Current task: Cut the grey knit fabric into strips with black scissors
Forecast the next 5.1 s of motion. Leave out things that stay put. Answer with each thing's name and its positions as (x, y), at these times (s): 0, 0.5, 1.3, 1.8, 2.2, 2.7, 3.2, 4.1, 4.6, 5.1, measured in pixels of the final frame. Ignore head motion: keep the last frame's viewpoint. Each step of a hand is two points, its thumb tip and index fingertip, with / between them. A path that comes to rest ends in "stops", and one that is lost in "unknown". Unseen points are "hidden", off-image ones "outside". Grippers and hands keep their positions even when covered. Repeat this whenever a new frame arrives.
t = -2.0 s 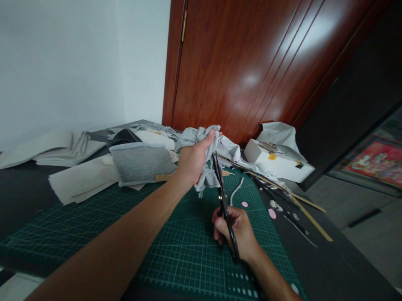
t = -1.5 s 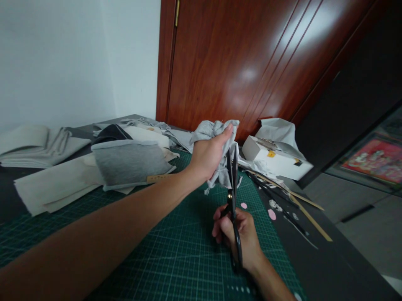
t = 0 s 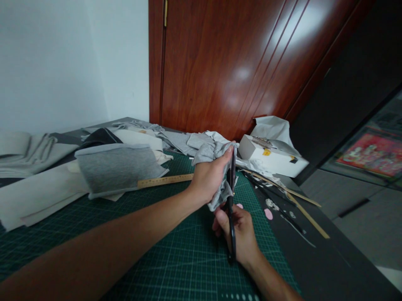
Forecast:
grey knit fabric: (217, 167) (217, 167) (216, 167) (216, 168) (216, 168) (215, 168) (215, 167) (210, 164) (207, 161) (205, 161)
left hand: (234, 146)/(233, 152) (231, 143)/(229, 152) (233, 142)/(231, 152) (231, 146)/(228, 148) (233, 143)/(229, 151) (233, 141)/(228, 147) (232, 142)/(228, 148) (229, 145)/(223, 142) (231, 142)/(224, 145) (221, 146)/(224, 142)
right hand: (213, 210)/(216, 221) (214, 210)/(217, 222) (214, 209)/(216, 218) (213, 211)/(215, 216) (216, 209)/(220, 224) (216, 208)/(223, 228) (216, 207)/(221, 223) (217, 206)/(223, 224) (216, 207)/(222, 223) (212, 211)/(217, 223)

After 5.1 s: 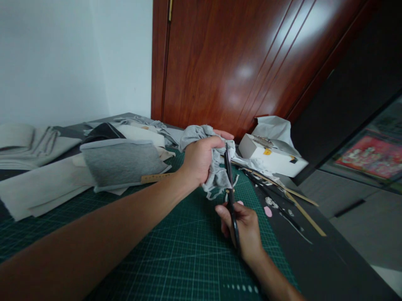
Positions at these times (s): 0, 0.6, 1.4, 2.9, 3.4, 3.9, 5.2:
grey knit fabric: (211, 157) (210, 157) (208, 158) (198, 162) hidden hidden (198, 168)
left hand: (227, 143)/(230, 139) (234, 134)/(228, 133) (233, 131)/(226, 138) (214, 152)/(212, 153) unknown
right hand: (215, 206)/(219, 218) (216, 205)/(220, 218) (214, 209)/(220, 221) (212, 213)/(217, 224) stops

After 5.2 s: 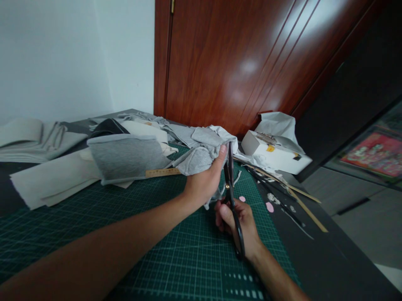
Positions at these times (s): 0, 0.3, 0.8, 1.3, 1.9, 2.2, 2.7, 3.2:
grey knit fabric: (201, 162) (201, 162) (201, 162) (201, 162) (194, 156) (193, 153) stops
left hand: (225, 146)/(230, 147) (224, 147)/(228, 142) (225, 146)/(228, 141) (226, 145)/(230, 142) (218, 145)/(220, 142) (220, 143)/(215, 145) (219, 132)/(214, 133) (214, 129)/(215, 136)
right hand: (217, 206)/(216, 214) (216, 206)/(219, 218) (215, 204)/(222, 221) (214, 203)/(222, 221) (215, 202)/(220, 219) (214, 204)/(216, 215) (213, 207)/(216, 217) (210, 210)/(216, 219)

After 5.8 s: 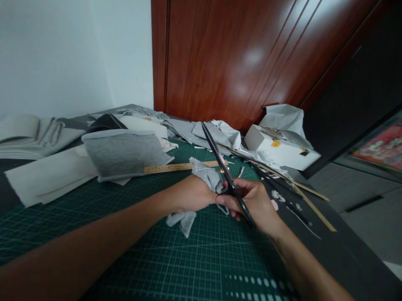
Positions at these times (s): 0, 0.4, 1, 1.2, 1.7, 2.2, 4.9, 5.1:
grey knit fabric: (202, 182) (203, 189) (205, 190) (205, 190) (207, 193) (213, 201) (176, 155) (177, 155)
black scissors: (226, 174) (231, 176) (239, 174) (241, 173) (244, 174) (249, 173) (214, 198) (214, 198)
left hand: (237, 200)/(242, 212) (236, 211)/(236, 223) (231, 214)/(233, 218) (235, 220)/(238, 222) (228, 183)/(228, 190) (231, 184)/(230, 189) (199, 130)/(196, 132) (201, 130)/(196, 129)
right hand: (216, 201)/(220, 193) (212, 207)/(220, 203) (219, 199)/(225, 202) (217, 199)/(226, 205) (226, 193)/(233, 206) (230, 191)/(236, 206) (201, 222)/(212, 227) (201, 221)/(212, 226)

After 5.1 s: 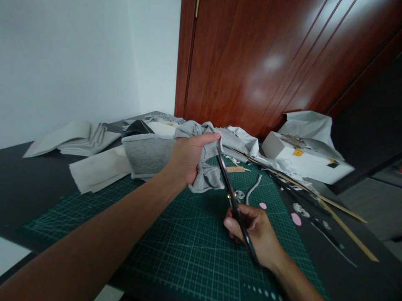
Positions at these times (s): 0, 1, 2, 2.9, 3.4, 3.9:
left hand: (226, 136)/(221, 135) (228, 140)/(227, 143) (227, 138)/(228, 140) (228, 152)/(225, 146) (226, 154)/(219, 151) (229, 156)/(226, 150)
right hand: (221, 222)/(231, 229) (221, 218)/(230, 227) (220, 213)/(226, 226) (223, 214)/(229, 228) (220, 217)/(230, 228) (224, 214)/(230, 225)

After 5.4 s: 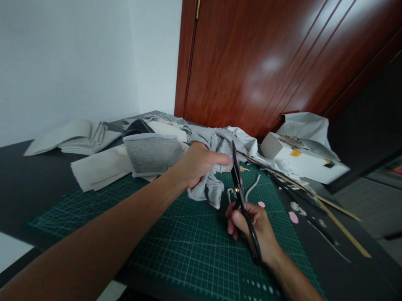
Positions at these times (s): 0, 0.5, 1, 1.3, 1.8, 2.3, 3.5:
grey knit fabric: hidden (210, 163) (211, 162) (210, 162) (211, 163) (210, 165) (228, 133)
black scissors: (240, 196) (240, 195) (240, 195) (240, 196) (240, 194) (241, 195) (250, 194)
right hand: (229, 213)/(227, 219) (227, 210)/(228, 219) (226, 208)/(229, 219) (225, 207)/(228, 220) (225, 205)/(228, 218) (226, 206)/(229, 218) (231, 206)/(235, 217)

